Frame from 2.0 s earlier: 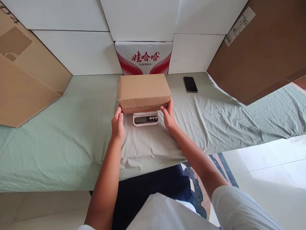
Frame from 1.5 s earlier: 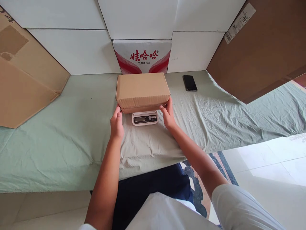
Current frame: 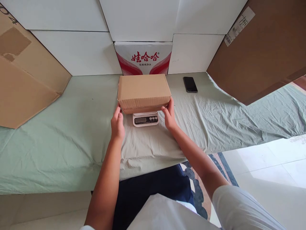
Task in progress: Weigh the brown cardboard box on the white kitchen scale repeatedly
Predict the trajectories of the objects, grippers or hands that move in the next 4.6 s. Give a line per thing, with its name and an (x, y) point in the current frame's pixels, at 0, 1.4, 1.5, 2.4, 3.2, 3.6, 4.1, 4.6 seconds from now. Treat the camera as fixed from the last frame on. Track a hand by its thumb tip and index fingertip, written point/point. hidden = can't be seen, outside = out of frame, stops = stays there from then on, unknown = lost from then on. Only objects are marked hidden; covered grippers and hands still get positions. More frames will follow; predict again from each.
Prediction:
small brown cardboard box: (144, 93) (144, 93) (144, 93) (144, 93) (144, 93) (144, 93) (146, 89) (141, 75)
left hand: (118, 112)/(119, 102) (115, 111)/(121, 105) (115, 111)/(121, 105) (116, 111)/(122, 104) (117, 111)/(122, 104) (117, 111)/(121, 104) (120, 104)/(122, 96) (121, 82)/(123, 81)
right hand: (163, 107)/(167, 93) (167, 103)/(166, 94) (167, 103)/(166, 94) (165, 103)/(165, 94) (165, 103)/(165, 93) (165, 103)/(165, 93) (166, 100)/(167, 87) (159, 78)/(159, 71)

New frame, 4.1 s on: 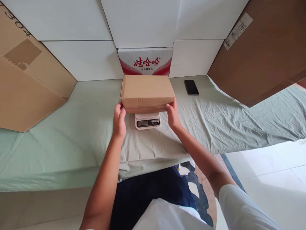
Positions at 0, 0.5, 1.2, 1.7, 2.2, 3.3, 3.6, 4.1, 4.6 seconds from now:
small brown cardboard box: (148, 93) (143, 79) (144, 83) (144, 83) (143, 83) (141, 78) (141, 84) (145, 95) (146, 96)
left hand: (123, 108)/(124, 100) (124, 86)/(126, 85) (123, 88)/(127, 88) (122, 88)/(127, 88) (122, 88)/(127, 88) (126, 88)/(126, 85) (125, 104)/(123, 94) (130, 115)/(124, 104) (130, 118)/(124, 106)
right hand: (167, 103)/(168, 91) (160, 82)/(160, 75) (159, 85)/(159, 80) (159, 86)/(159, 80) (159, 85)/(158, 79) (157, 82)/(158, 73) (160, 99)/(162, 83) (163, 107)/(165, 94) (163, 109)/(165, 97)

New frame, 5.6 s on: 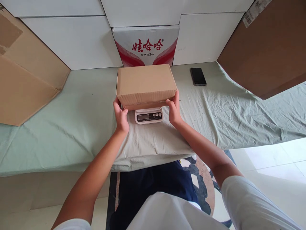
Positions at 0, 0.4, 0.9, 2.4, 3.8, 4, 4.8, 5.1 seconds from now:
left hand: (128, 110)/(122, 98) (113, 107)/(108, 97) (111, 105)/(107, 96) (110, 102)/(110, 95) (114, 102)/(115, 96) (115, 101)/(116, 96) (116, 101)/(119, 97) (117, 102)/(120, 97)
right hand: (166, 99)/(169, 86) (174, 96)/(177, 82) (173, 96)/(176, 84) (178, 93)/(178, 86) (177, 92)/(175, 87) (176, 92)/(174, 87) stops

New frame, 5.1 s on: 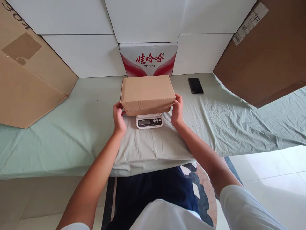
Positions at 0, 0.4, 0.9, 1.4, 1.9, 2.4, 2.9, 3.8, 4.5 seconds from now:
small brown cardboard box: (148, 95) (148, 95) (146, 71) (145, 81) (146, 81) (147, 82) (146, 81) (144, 81) (150, 91)
left hand: (120, 108)/(123, 104) (121, 110)/(123, 103) (120, 83)/(127, 79) (124, 86)/(130, 84) (125, 86)/(130, 84) (125, 87)/(129, 86) (128, 87)/(130, 86) (128, 87)/(130, 87) (130, 112)/(128, 101)
right hand: (174, 100)/(172, 96) (173, 100)/(170, 91) (165, 77)/(166, 67) (160, 82)/(160, 77) (162, 83)/(160, 79) (161, 83)/(160, 79) (160, 82)/(161, 77) (158, 83)/(160, 76) (166, 108)/(175, 89)

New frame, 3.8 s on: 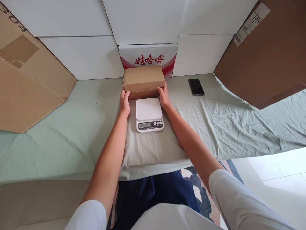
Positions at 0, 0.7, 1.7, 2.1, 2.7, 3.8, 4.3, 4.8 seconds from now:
small brown cardboard box: (144, 82) (150, 93) (149, 98) stops
left hand: (127, 89)/(130, 88) (129, 115)/(127, 104) (125, 115)/(125, 106) (125, 115)/(126, 107) (125, 115)/(125, 105) (113, 111)/(115, 105) (115, 111)/(116, 105) (117, 110)/(119, 105)
right hand: (158, 85)/(160, 77) (167, 111)/(175, 92) (166, 111)/(170, 96) (166, 112)/(170, 97) (166, 112)/(171, 96) (187, 100)/(182, 95) (185, 100)/(180, 96) (183, 100)/(177, 96)

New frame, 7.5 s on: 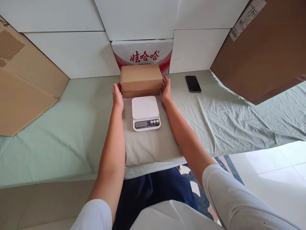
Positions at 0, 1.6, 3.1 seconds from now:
small brown cardboard box: (141, 81) (141, 81) (145, 96)
right hand: (169, 78)/(164, 75) (161, 78)/(156, 75) (168, 102)/(165, 93)

